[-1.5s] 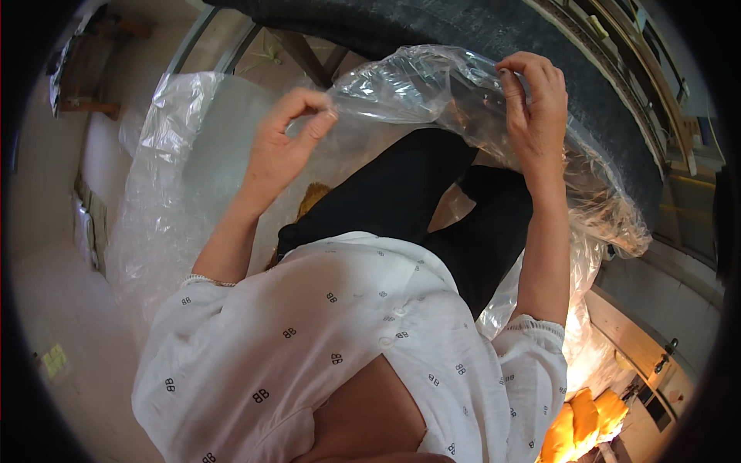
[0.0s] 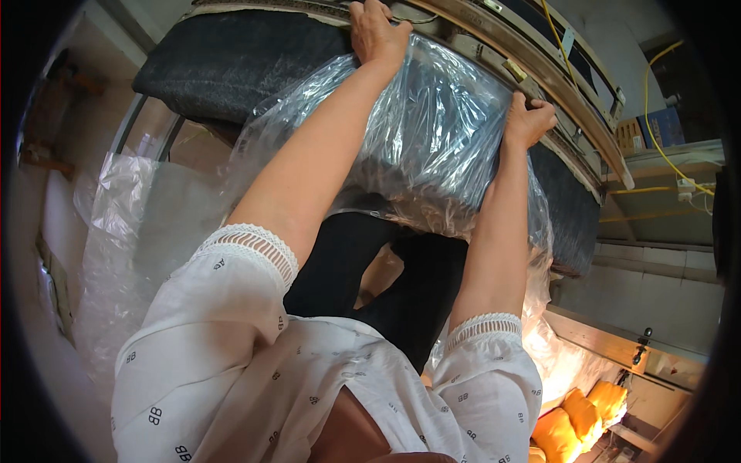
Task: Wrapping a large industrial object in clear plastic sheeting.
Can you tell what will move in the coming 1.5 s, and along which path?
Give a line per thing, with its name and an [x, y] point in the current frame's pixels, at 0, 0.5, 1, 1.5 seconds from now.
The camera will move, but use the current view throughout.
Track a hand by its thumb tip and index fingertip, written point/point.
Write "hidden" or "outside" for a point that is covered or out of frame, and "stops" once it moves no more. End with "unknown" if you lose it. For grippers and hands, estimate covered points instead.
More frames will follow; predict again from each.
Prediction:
clear plastic sheet: [417, 133] [407, 126] [410, 157] [362, 223]
left hand: [396, 15]/[384, 10] [367, 9]/[361, 11] [207, 29]/[208, 22] [26, 183]/[29, 171]
right hand: [520, 96]/[536, 105] [551, 108]/[549, 117] [501, 286]/[497, 288] [493, 259]/[508, 253]

